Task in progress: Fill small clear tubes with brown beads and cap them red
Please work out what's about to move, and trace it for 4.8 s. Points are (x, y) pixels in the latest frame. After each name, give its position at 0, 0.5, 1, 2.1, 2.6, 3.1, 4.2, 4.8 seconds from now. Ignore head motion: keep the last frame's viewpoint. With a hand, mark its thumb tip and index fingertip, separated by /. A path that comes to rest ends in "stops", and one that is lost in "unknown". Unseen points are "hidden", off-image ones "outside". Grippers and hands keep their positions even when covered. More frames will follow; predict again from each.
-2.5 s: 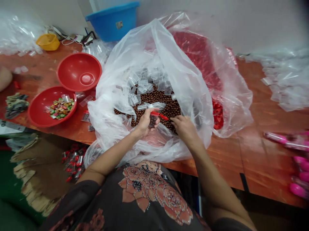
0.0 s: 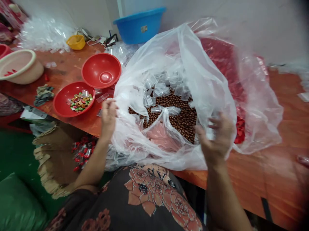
small clear tube: hidden hidden (166, 108) (192, 116) (192, 124) (192, 130) (189, 133) (186, 134)
red plastic cap: hidden hidden (248, 118) (221, 143) (225, 125) (219, 131) (200, 124) (191, 126)
left hand: (113, 105)/(116, 102) (153, 102)/(154, 103) (170, 112)/(171, 106) (195, 120)/(192, 115) (194, 129)/(194, 122) (191, 136)/(194, 128) (187, 139)/(194, 130) (185, 139)/(191, 130)

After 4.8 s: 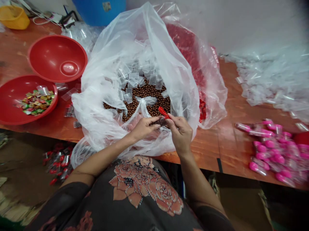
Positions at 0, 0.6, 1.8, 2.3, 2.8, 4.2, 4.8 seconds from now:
small clear tube: (161, 122) (159, 123) (131, 120) hidden hidden hidden hidden
red plastic cap: (164, 114) (162, 115) (134, 112) hidden hidden hidden hidden
small clear tube: hidden hidden hidden hidden (140, 95) (165, 107) (156, 114)
red plastic cap: hidden hidden hidden hidden hidden (199, 127) (162, 109)
left hand: (161, 126)/(165, 117) (163, 128)/(165, 117) (130, 107)/(133, 103) (87, 73)/(88, 73) (142, 102)/(142, 93) (167, 110)/(164, 104) (157, 120)/(158, 111)
right hand: (168, 121)/(167, 113) (156, 130)/(165, 112) (150, 127)/(154, 110) unknown

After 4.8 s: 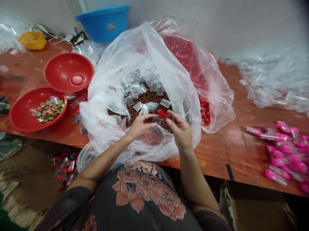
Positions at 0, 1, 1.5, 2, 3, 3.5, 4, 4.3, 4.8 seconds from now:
small clear tube: (158, 119) (155, 126) (158, 129) (154, 133) (155, 135) hidden hidden hidden hidden
red plastic cap: (163, 114) (161, 124) (162, 124) (162, 126) (156, 128) hidden hidden hidden hidden
small clear tube: hidden hidden hidden hidden hidden hidden hidden (143, 101) (163, 116)
left hand: (158, 125)/(160, 116) (156, 130)/(160, 123) (161, 128)/(162, 122) (155, 117)/(164, 122) (158, 119)/(161, 128) (79, 88)/(80, 87) (134, 107)/(140, 107) (147, 108)/(146, 105) (168, 117)/(165, 116)
right hand: (167, 120)/(167, 111) (163, 125)/(159, 120) (156, 134)/(160, 119) (165, 127)/(167, 121) (149, 142)/(152, 123) (208, 111)/(208, 108) unknown

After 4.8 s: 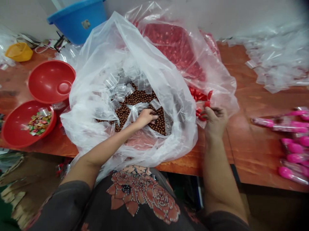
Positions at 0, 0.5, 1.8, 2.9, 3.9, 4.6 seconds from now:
small clear tube: (154, 117) (155, 115) (146, 130) (146, 130) (149, 131) (144, 133)
red plastic cap: (208, 103) (222, 119) (154, 124) (158, 125) (154, 119) (146, 124)
left hand: (160, 117)/(157, 116) (158, 119)/(156, 114) (143, 136)/(147, 130) (142, 135)/(147, 127) (145, 137)/(148, 129) (147, 138)/(147, 130)
right hand: (206, 107)/(210, 109) (210, 129)/(215, 118) (152, 131)/(148, 126) (153, 131)/(153, 126) (153, 127)/(154, 117) (144, 141)/(147, 123)

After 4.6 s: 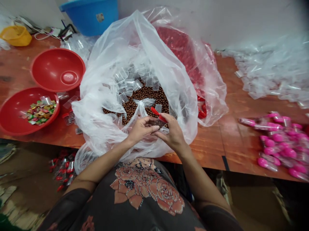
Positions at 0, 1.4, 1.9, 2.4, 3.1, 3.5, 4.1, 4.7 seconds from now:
small clear tube: hidden hidden hidden hidden (164, 106) (163, 109) (161, 117) (157, 120)
red plastic cap: hidden hidden hidden (223, 111) (185, 123) (183, 121) (175, 113) (178, 112)
right hand: (155, 131)/(160, 113) (209, 109)/(206, 105) (197, 110)/(195, 107) (216, 109)/(229, 105) (184, 126)/(187, 120) (185, 121)/(184, 116) (175, 115)/(174, 108) (181, 115)/(180, 109)

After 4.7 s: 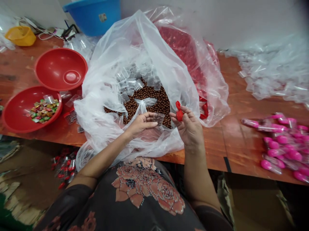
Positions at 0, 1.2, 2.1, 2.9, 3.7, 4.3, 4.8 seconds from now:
small clear tube: (158, 119) (153, 125) (151, 132) (80, 114) hidden hidden hidden
red plastic cap: (179, 112) (157, 119) (152, 125) (76, 111) hidden hidden hidden
bunch of red-capped filled tubes: hidden hidden hidden (79, 126) (80, 122) (61, 136) hidden
left hand: (159, 123)/(159, 116) (160, 126)/(159, 121) (153, 118)/(156, 121) (78, 110)/(79, 105) (100, 111)/(89, 98) (81, 143)/(78, 134) (53, 142)/(52, 137)
right hand: (182, 114)/(181, 108) (156, 131)/(156, 115) (147, 136)/(150, 120) (93, 147)/(84, 130) (104, 135)/(98, 121) (105, 137)/(99, 126) (86, 156)/(79, 147)

